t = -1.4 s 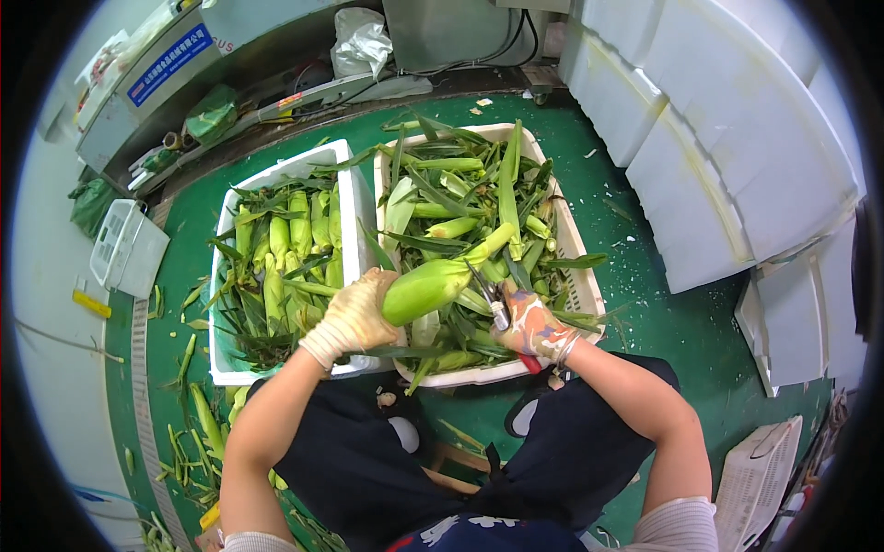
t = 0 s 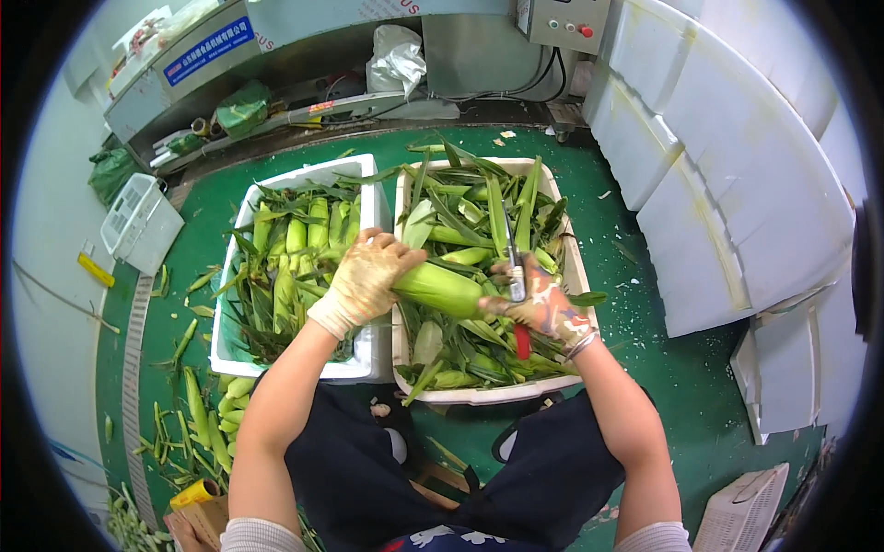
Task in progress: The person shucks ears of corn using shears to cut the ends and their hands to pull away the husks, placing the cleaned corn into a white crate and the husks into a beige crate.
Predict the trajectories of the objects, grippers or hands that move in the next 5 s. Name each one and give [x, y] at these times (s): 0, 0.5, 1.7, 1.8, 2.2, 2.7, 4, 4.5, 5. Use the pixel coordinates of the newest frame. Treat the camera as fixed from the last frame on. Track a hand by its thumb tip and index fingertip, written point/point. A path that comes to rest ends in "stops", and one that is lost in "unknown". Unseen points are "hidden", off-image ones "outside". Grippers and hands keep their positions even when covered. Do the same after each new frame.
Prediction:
red-handled shears: [518, 286] [482, 322] [475, 362] [465, 355] [509, 288] [493, 329] [523, 307] [502, 315] [529, 269]
ear of corn: [421, 282] [459, 255] [381, 305] [382, 308] [335, 306] hidden hidden hidden hidden
left hand: [397, 294]/[420, 257] [466, 291]/[442, 268] [361, 281]/[415, 306] [362, 278]/[420, 311] [338, 287]/[353, 300] [190, 346]/[177, 335] [406, 282]/[419, 242] [401, 286]/[419, 255] [413, 264]/[425, 225]
right hand: [481, 311]/[511, 272] [444, 332]/[472, 303] [447, 397]/[445, 367] [433, 387]/[438, 350] [485, 298]/[488, 312] [475, 342]/[482, 335] [498, 319]/[500, 306] [483, 327]/[493, 324] [515, 276]/[532, 275]

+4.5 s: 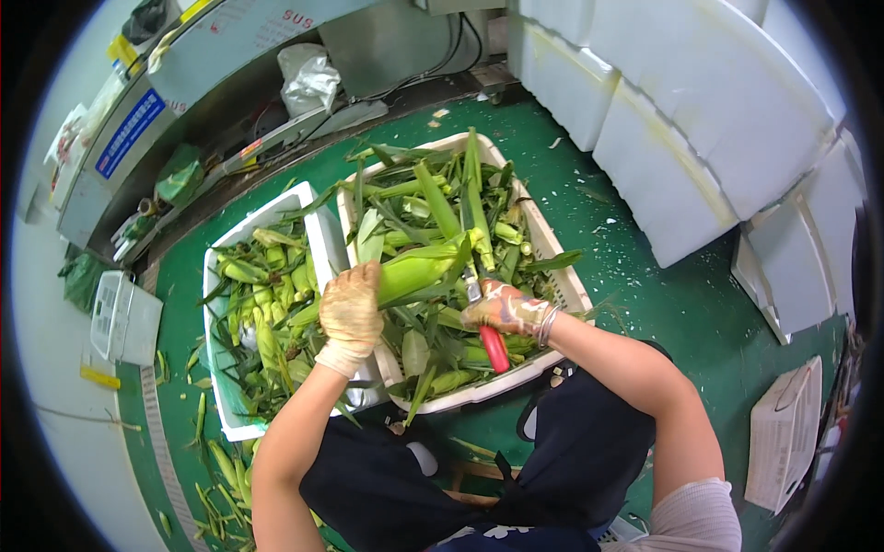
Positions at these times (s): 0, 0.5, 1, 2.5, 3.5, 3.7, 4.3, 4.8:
red-handled shears: [478, 302] [490, 249] hidden [483, 263] [479, 287] [485, 299] [478, 277] [434, 338]
ear of corn: [398, 276] [408, 258] hidden [365, 249] [339, 237] [359, 234] [366, 301] [359, 350]
left hand: [368, 305]/[374, 269] [374, 278]/[372, 237] [490, 235]/[490, 200] [362, 232]/[371, 225] [338, 221]/[341, 218] [378, 253]/[360, 223] [375, 333]/[364, 287] [323, 311]/[392, 327]
right hand: [461, 322]/[472, 313] [477, 262]/[496, 253] [490, 218]/[496, 211] [449, 290]/[454, 260] [453, 305]/[465, 309] [461, 328]/[484, 287] [452, 307]/[462, 305] [411, 381]/[414, 331]

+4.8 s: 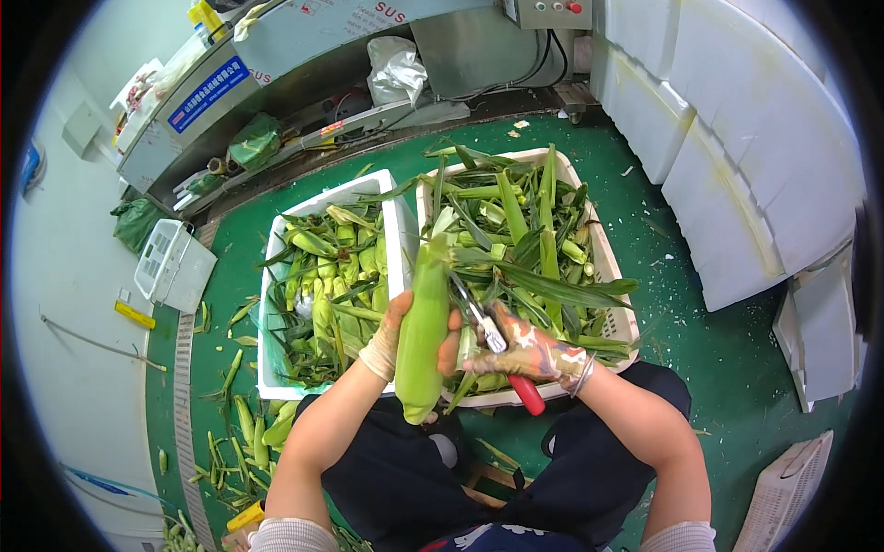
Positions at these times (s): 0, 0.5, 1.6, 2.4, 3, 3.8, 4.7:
red-handled shears: [493, 337] [537, 288] [507, 327] [515, 308] [499, 312] [564, 268] [537, 318]
ear of corn: [423, 335] [309, 293] hidden hidden hidden hidden hidden
ear of corn: hidden hidden [294, 264] [455, 284] [435, 290] [383, 262] [465, 273]
loose corn husk: hidden hidden hidden hidden hidden [491, 223] [495, 310]
left hand: [397, 293]/[456, 320] [328, 306]/[303, 283] [299, 275]/[285, 253] [463, 315]/[451, 265] [447, 313]/[472, 285] [328, 226]/[346, 228] [476, 295]/[456, 259]
right hand: [466, 372]/[475, 327] [506, 309]/[527, 296] [490, 341]/[516, 307] [495, 332]/[514, 284] [487, 329]/[514, 292] [529, 281]/[563, 244] [509, 344]/[534, 291]

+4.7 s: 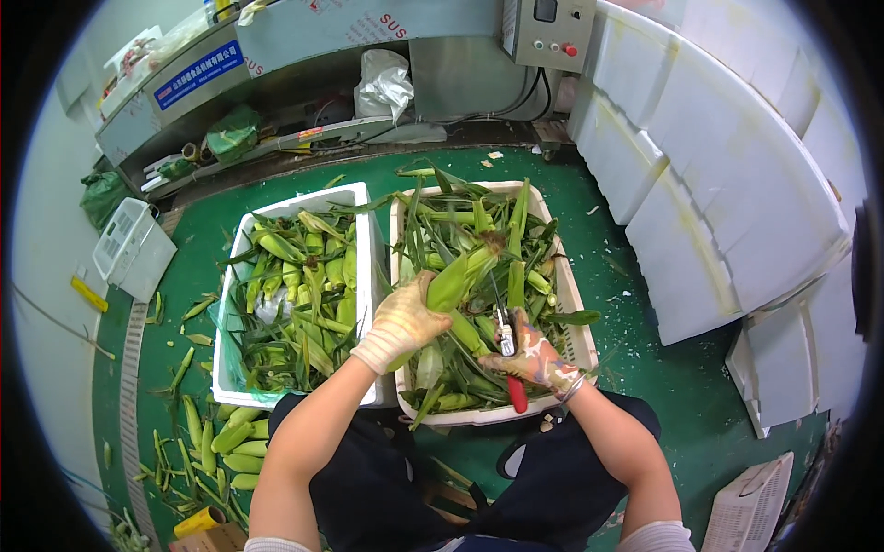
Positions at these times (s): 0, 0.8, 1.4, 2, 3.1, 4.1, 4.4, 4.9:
red-handled shears: [507, 342] [490, 369] [497, 330] [530, 333] [453, 349] [468, 363] [495, 331] [482, 319]
ear of corn: [442, 294] [402, 361] [288, 312] hidden hidden hidden hidden hidden
ear of corn: hidden hidden hidden [272, 245] [292, 250] [371, 284] [379, 300] [329, 270]
left hand: [451, 316]/[433, 280] [391, 323]/[433, 367] [282, 279]/[273, 267] [213, 331]/[208, 333] [230, 243]/[245, 238] [299, 232]/[312, 243] [320, 220]/[336, 237] [299, 245]/[315, 241]
right hand: [480, 365]/[504, 317] [465, 405]/[456, 370] [470, 354]/[485, 340] [509, 345]/[533, 308] [426, 369]/[443, 345] [454, 376]/[468, 371] [461, 344]/[482, 328] [461, 331]/[488, 316]

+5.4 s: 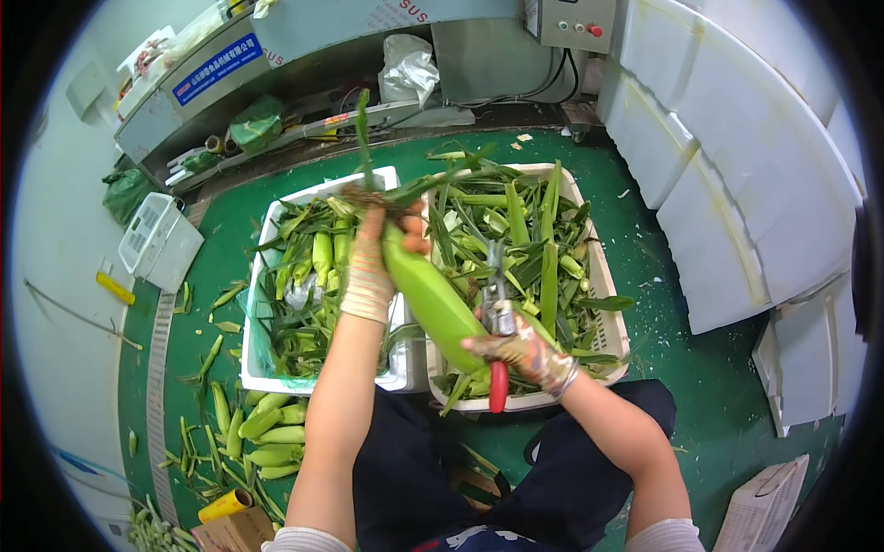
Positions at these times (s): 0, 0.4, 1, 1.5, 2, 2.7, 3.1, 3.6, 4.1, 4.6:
red-handled shears: [501, 317] [499, 349] [555, 301] [516, 344] [549, 315] [528, 332] [518, 322] [562, 269] [541, 277] [482, 288]
ear of corn: [428, 297] [472, 294] [436, 323] [428, 356] [235, 381] hidden hidden hidden hidden hidden
ear of corn: hidden hidden [320, 253] [320, 253] [320, 253] [305, 253] [337, 230] [518, 237] [400, 242] [393, 236]
left hand: [371, 205]/[416, 210] [487, 292]/[473, 267] [469, 328]/[460, 296] [423, 309]/[463, 349] [227, 349]/[221, 346] [318, 265]/[311, 276] [336, 282]/[309, 264] [484, 280]/[472, 241] [353, 204]/[370, 210] [369, 236]/[351, 232]
right hand: [466, 345]/[480, 319] [470, 364]/[506, 316] [530, 317]/[535, 320] [498, 382]/[488, 356] [523, 333]/[540, 323] [508, 355]/[523, 338] [493, 337]/[503, 327] [535, 275]/[528, 265] [519, 290]/[546, 273] [458, 299]/[468, 280]

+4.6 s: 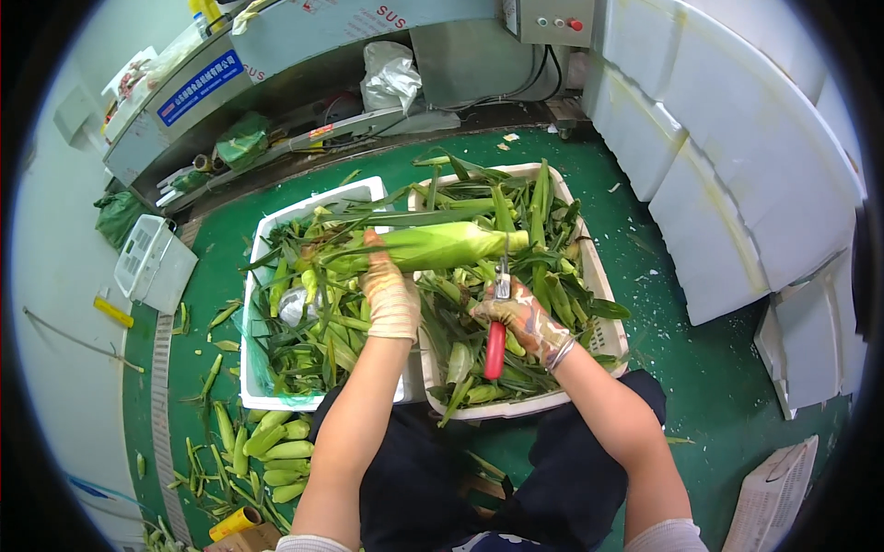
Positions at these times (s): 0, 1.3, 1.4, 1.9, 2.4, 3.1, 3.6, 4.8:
red-handled shears: [500, 297] [600, 299] [622, 293] [540, 321] [563, 325] [550, 341] [547, 368] [575, 249]
ear of corn: [414, 248] [465, 269] [443, 263] [448, 279] [475, 300] [462, 357] [455, 348] [474, 356]
loose corn husk: hidden [527, 291] [543, 279] [537, 303] [533, 321] stops
left hand: [392, 248]/[375, 244] [425, 238]/[449, 237] [391, 233]/[413, 229] [423, 225]/[433, 238] [502, 294]/[472, 268] [496, 339]/[497, 327] [451, 304]/[485, 321] [464, 292]/[501, 321]
right hand: [477, 308]/[487, 289] [559, 318]/[578, 295] [582, 307]/[601, 284] [506, 344]/[524, 315] [538, 345]/[552, 326] [534, 369]/[540, 336] [527, 402]/[521, 375] [566, 250]/[574, 250]

